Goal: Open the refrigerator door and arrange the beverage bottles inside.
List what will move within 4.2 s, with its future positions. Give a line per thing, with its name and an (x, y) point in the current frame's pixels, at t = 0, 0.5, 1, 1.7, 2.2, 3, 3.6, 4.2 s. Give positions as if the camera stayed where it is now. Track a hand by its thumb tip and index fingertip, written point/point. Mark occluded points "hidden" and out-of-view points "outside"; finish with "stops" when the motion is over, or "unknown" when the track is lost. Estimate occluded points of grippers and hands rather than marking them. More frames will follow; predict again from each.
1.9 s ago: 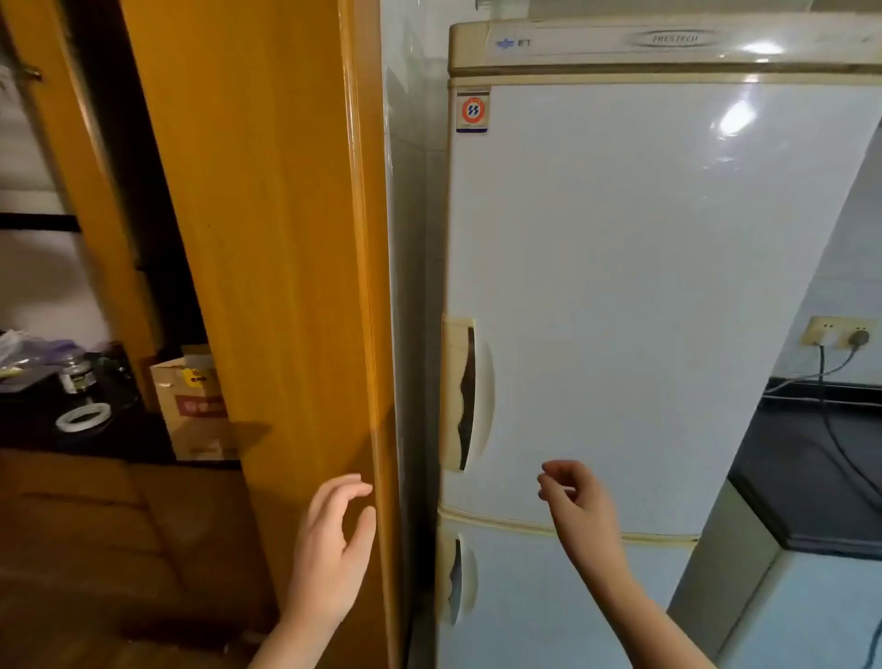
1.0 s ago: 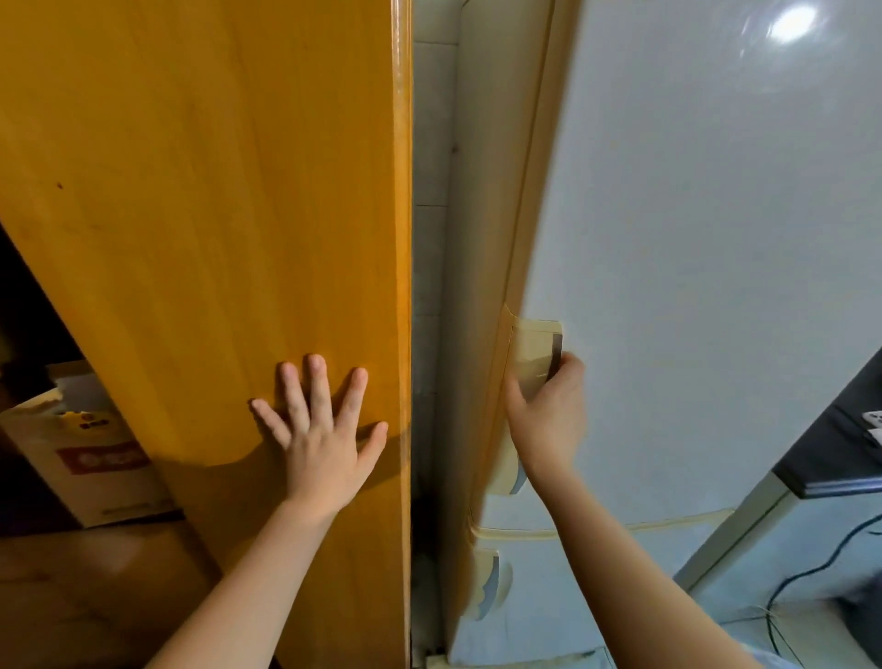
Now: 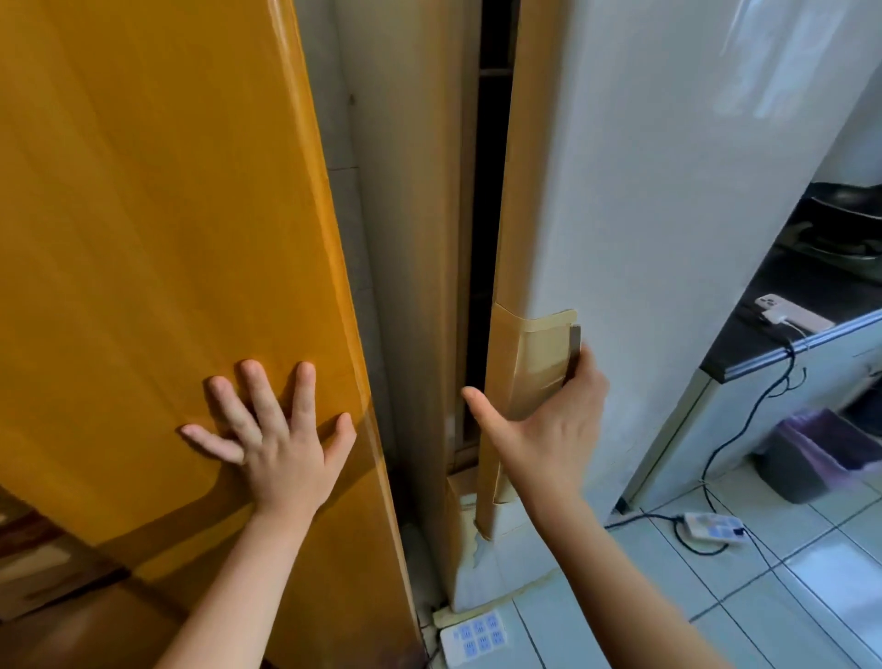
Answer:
white upper refrigerator door: (655, 234) (733, 281) outside outside outside outside outside outside
left hand: (347, 395)/(295, 349) (481, 403)/(462, 359) (770, 459)/(748, 372) outside outside outside (673, 299)/(677, 284) (511, 218)/(506, 221)
right hand: (471, 385)/(570, 345) (638, 485)/(758, 444) outside outside outside outside outside (603, 244)/(580, 216)

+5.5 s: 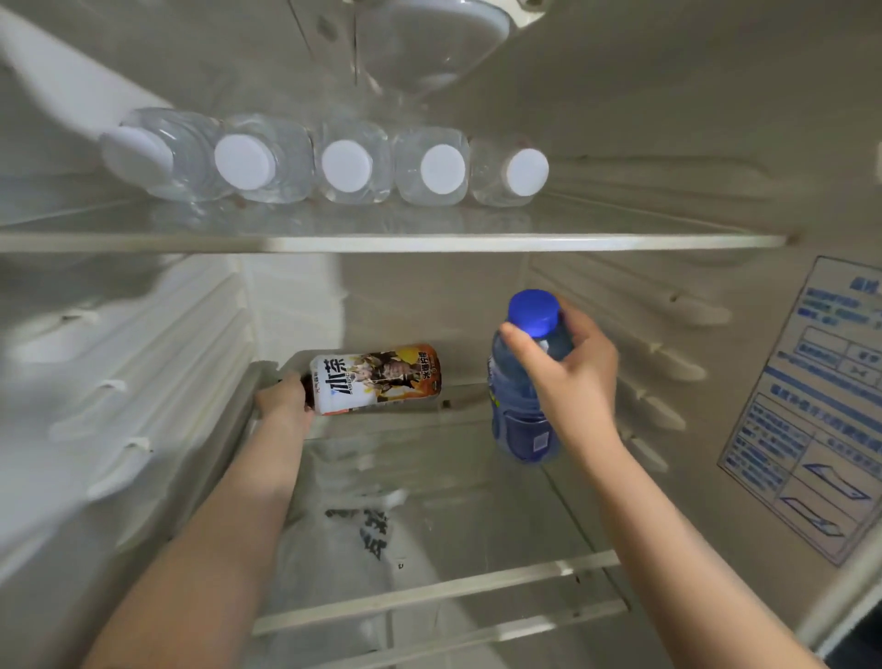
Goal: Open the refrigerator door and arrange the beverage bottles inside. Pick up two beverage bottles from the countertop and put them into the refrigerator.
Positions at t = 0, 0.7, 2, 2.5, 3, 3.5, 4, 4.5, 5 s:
black-capped iced tea bottle: (369, 379) (402, 352) (404, 350) (424, 365) hidden hidden hidden hidden hidden
blue sports drink bottle: (525, 383) (503, 378) (491, 354) (506, 362) hidden hidden hidden hidden hidden
left hand: (297, 372)/(303, 376) (383, 283)/(382, 256) (406, 363)/(350, 325) (497, 494)/(495, 466) outside unknown
right hand: (504, 326)/(522, 324) (503, 282)/(506, 283) (465, 400)/(527, 349) (570, 555)/(573, 510) outside unknown

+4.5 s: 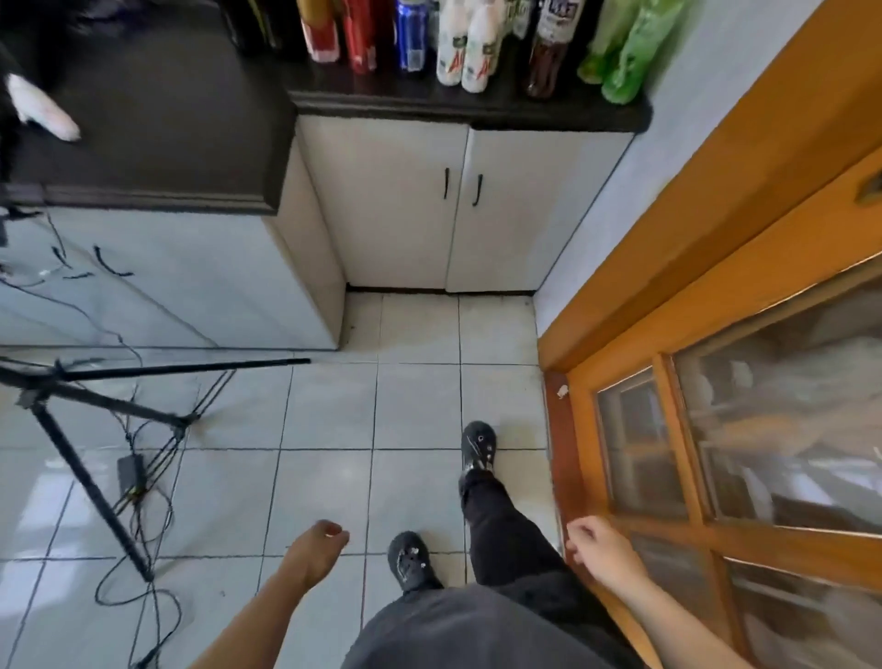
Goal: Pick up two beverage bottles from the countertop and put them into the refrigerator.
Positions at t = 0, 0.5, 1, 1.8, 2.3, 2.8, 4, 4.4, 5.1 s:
dark bottle with white cap and orange label: hidden outside outside outside outside outside (325, 624) outside hidden
oolong tea bottle: (551, 48) (551, 48) (551, 48) (553, 49) (573, 43) outside (293, 415) outside hidden
left hand: (344, 533)/(337, 536) (418, 334)/(410, 342) (466, 144)/(473, 146) outside outside outside (240, 661)/outside unknown
right hand: (567, 530)/(561, 534) (576, 347)/(569, 355) (563, 252)/(557, 256) outside outside outside (274, 417)/(206, 396) outside unknown

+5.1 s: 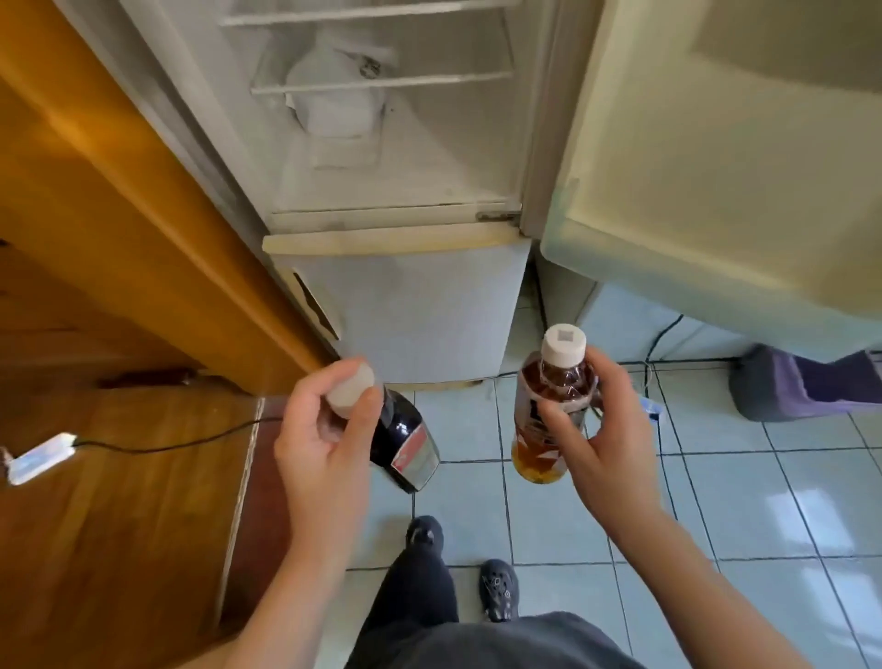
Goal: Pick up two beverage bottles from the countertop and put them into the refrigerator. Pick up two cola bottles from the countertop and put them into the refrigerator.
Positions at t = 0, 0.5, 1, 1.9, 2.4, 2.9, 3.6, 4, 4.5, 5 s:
dark bottle with white cap and orange label: (394, 433) (348, 228) (324, 16) outside outside outside outside outside hidden hidden
oolong tea bottle: (551, 407) (437, 190) outside outside outside outside outside outside hidden hidden
left hand: (374, 391)/(360, 362) (325, 143)/(320, 122) outside outside outside outside outside (423, 186)/(427, 178) (406, 366)/(400, 371) (450, 521)/(441, 521)
right hand: (543, 404)/(567, 347) (416, 158)/(430, 102) outside outside outside outside outside (484, 209)/(486, 193) (435, 510)/(443, 519) outside

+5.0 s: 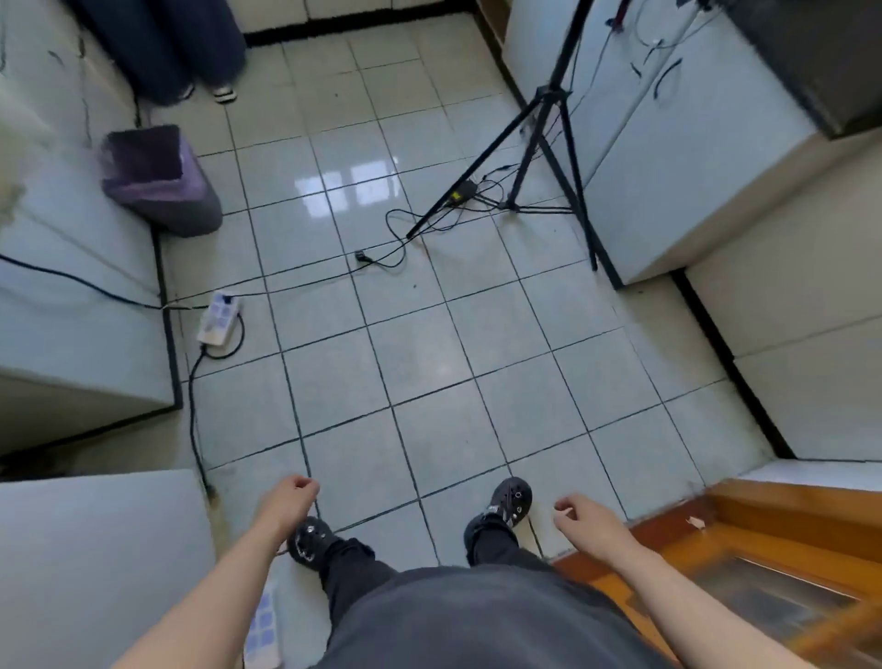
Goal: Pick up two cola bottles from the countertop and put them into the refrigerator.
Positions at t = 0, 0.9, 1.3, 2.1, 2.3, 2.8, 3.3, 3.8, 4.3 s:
left hand: (314, 490)/(317, 500) (687, 310)/(675, 316) (855, 234)/(841, 242) outside outside outside outside outside outside
right hand: (552, 512)/(553, 503) (859, 462)/(845, 466) outside outside outside outside outside outside outside

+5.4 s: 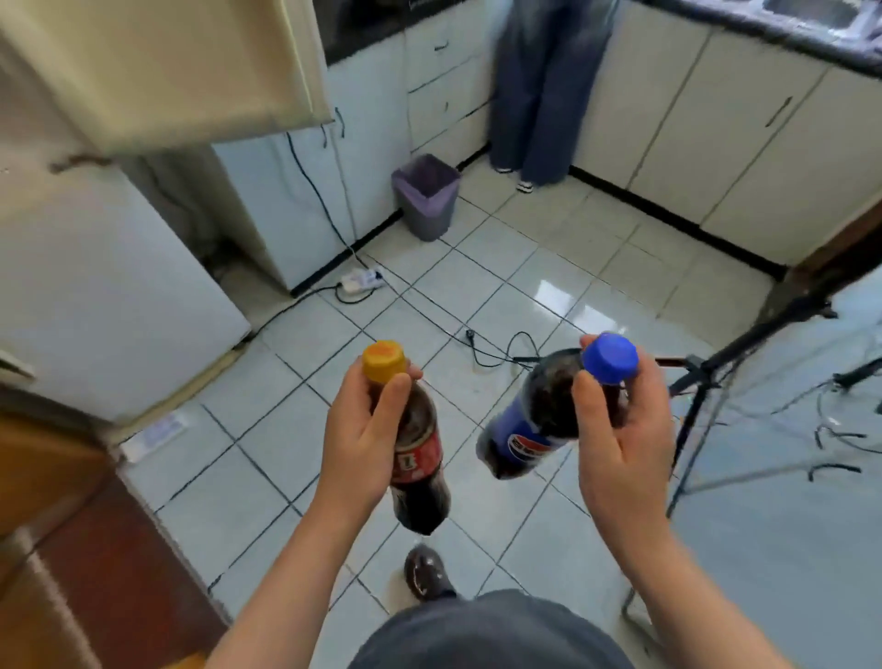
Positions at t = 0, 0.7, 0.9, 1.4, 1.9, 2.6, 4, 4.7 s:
yellow-capped Coca-Cola bottle: (411, 444) outside outside outside outside outside outside outside
blue-capped Pepsi bottle: (544, 411) (57, 340) outside outside outside outside outside outside
left hand: (400, 374)/(411, 364) outside outside outside outside outside outside outside
right hand: (583, 377)/(587, 347) outside outside outside outside outside outside outside

